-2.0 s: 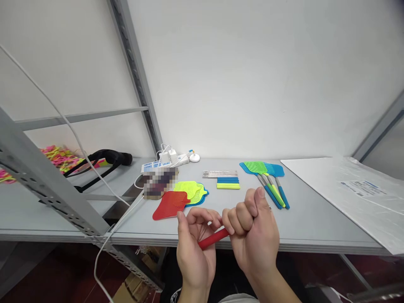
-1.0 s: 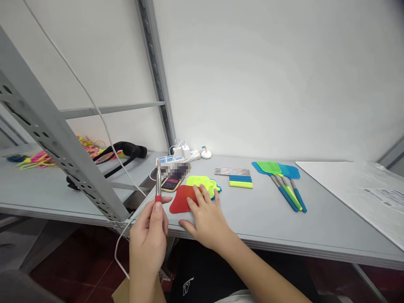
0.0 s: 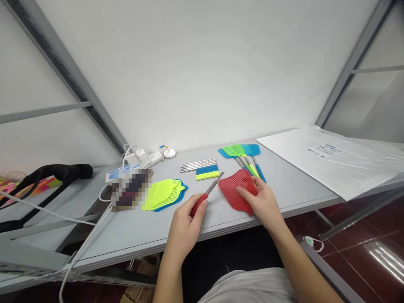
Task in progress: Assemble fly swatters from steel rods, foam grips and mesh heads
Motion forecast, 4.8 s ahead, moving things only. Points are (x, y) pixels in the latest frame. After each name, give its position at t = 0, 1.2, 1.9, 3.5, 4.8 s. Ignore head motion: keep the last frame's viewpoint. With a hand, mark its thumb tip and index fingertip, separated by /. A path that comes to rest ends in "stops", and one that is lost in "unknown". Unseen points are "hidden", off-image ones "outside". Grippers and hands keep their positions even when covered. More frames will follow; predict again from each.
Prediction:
steel rod with red foam grip: (205, 195) (214, 205) (216, 216) (185, 225) (207, 220)
red mesh swatter head: (239, 190) (266, 176) (270, 175) (297, 204) hidden
left hand: (208, 202)/(210, 199) (212, 213)/(214, 209) (214, 221)/(219, 230) (184, 222)/(192, 220) (112, 240)/(142, 236)
right hand: (239, 187)/(242, 179) (258, 182)/(255, 181) (261, 184)/(265, 200) unknown

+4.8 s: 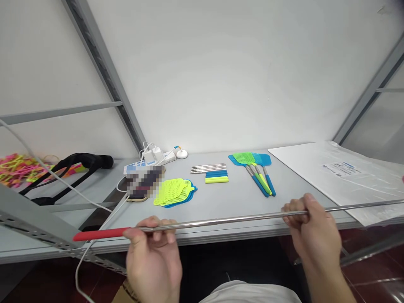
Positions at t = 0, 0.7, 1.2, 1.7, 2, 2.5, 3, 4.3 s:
steel rod with red foam grip: (218, 221) (236, 217) (223, 226) (213, 221) (205, 220) (185, 231) (182, 219) (192, 212)
red mesh swatter head: hidden outside (396, 187) (366, 206) (350, 205) (296, 223) (284, 200) (288, 187)
left hand: (135, 226)/(158, 227) (144, 220)/(154, 220) (169, 232)/(184, 230) (140, 222)/(140, 227) (124, 223)/(118, 234) (136, 225)/(130, 243) (143, 212)/(144, 233) (135, 208)/(149, 206)
right hand: (297, 195)/(304, 223) (322, 193)/(323, 214) (266, 201)/(245, 208) (325, 189)/(305, 175) (310, 186)/(290, 176) (265, 210)/(233, 191) (283, 197)/(270, 186) (271, 189)/(263, 187)

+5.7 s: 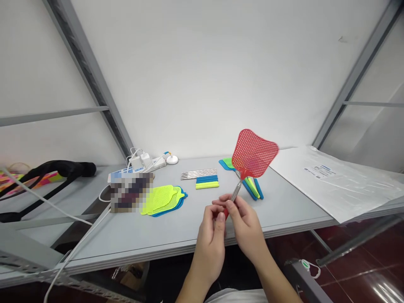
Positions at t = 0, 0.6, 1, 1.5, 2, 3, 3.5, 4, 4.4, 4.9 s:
steel rod with red foam grip: (230, 205) (257, 177) (253, 179) (253, 179) (255, 182) (256, 180) (254, 180) (251, 182) stops
red mesh swatter head: (254, 154) (246, 157) (243, 162) (244, 161) stops
left hand: (223, 215)/(226, 213) (190, 206)/(191, 206) (193, 209)/(194, 209) (195, 208)/(196, 209) (227, 208)/(225, 199) (255, 197)/(254, 185) (256, 196)/(253, 190) (252, 198)/(248, 194) (225, 199)/(222, 194) (211, 198)/(210, 202)
right hand: (230, 200)/(223, 195) (250, 171)/(253, 169) (248, 176)/(250, 173) (250, 177)/(253, 176) (264, 189)/(261, 185) (263, 197)/(258, 185) (261, 195)/(257, 185) (260, 197)/(260, 185) (212, 184)/(206, 181) (201, 169)/(201, 172)

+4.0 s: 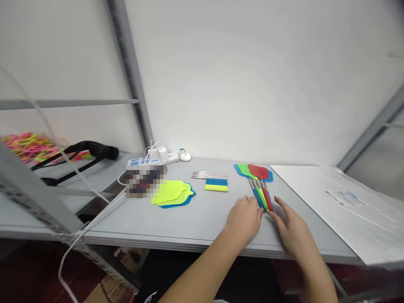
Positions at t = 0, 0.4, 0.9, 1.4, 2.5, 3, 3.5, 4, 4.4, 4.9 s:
telescopic steel rod: (210, 172) (210, 172) (210, 172) (212, 164) (248, 165) (249, 163) (246, 166) (238, 172) (232, 173) (221, 183)
neon yellow foam grip: (217, 189) (217, 189) (217, 189) (216, 185) (213, 178) (226, 184) (226, 186) (221, 186) (211, 169) (209, 177)
left hand: (262, 209)/(257, 204) (233, 204)/(230, 199) (218, 200)/(217, 205) (219, 198)/(223, 192) (217, 185)/(218, 177) (228, 184)/(231, 196) (229, 185)/(231, 196) (228, 185)/(229, 191) (207, 158)/(208, 157) (203, 166)/(209, 169)
right hand: (271, 210)/(272, 198) (223, 187)/(217, 182) (212, 170)/(212, 173) (214, 165)/(213, 166) (244, 166)/(244, 166) (250, 159)/(247, 164) (243, 164)/(241, 170) (238, 164)/(236, 169) (234, 174)/(237, 174) (226, 183)/(227, 189)

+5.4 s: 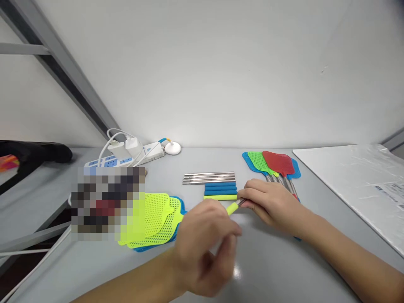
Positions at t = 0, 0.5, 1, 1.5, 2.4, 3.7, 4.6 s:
telescopic steel rod: (242, 201) (248, 193) (248, 204) (249, 203) (269, 206) (262, 207) (258, 182)
neon yellow foam grip: (230, 210) (255, 240) (304, 269) (301, 262) (327, 182) (322, 181) (313, 178)
neon yellow mesh swatter head: (145, 216) (145, 216) (148, 224) (138, 214) (214, 237) (208, 244) (201, 192)
left hand: (230, 239)/(248, 242) (252, 299)/outside (162, 243)/(166, 196) (151, 210)/(155, 205) (221, 197)/(212, 212) (223, 195)/(212, 208) (190, 162)/(203, 169)
right hand: (243, 202)/(238, 203) (249, 206)/(241, 206) (253, 215)/(247, 214) (252, 212)/(246, 211) (284, 171)/(282, 200) (266, 193)/(278, 191) (265, 181)/(278, 182)

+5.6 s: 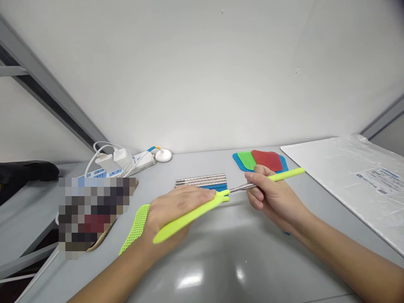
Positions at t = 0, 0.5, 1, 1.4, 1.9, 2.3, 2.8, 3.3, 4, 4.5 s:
telescopic steel rod: (245, 187) (251, 196) (247, 175) (225, 192) (201, 198) (218, 215) (216, 208) (192, 186) (187, 230) (192, 189)
neon yellow foam grip: (285, 175) (284, 179) (284, 176) (264, 195) (232, 214) hidden hidden hidden hidden (306, 163)
neon yellow mesh swatter head: (188, 217) (202, 244) (193, 172) (164, 183) (146, 172) (172, 182) (161, 190) (89, 159) (56, 266) outside
left hand: (203, 210)/(219, 201) (213, 221)/(226, 222) (195, 186)/(182, 163) (194, 194)/(209, 194) (176, 184)/(187, 186) (211, 207)/(227, 202) (209, 204)/(219, 202) (150, 170)/(159, 170) (216, 218)/(210, 238) (160, 183)/(155, 212)
right hand: (245, 173)/(264, 186) (243, 178)/(263, 192) (259, 165)/(250, 173) (256, 172)/(224, 191) (221, 218)/(219, 211) (221, 220)/(229, 241) (218, 213)/(230, 231) (228, 205)/(239, 214) (223, 225)/(239, 228) (257, 176)/(272, 180)

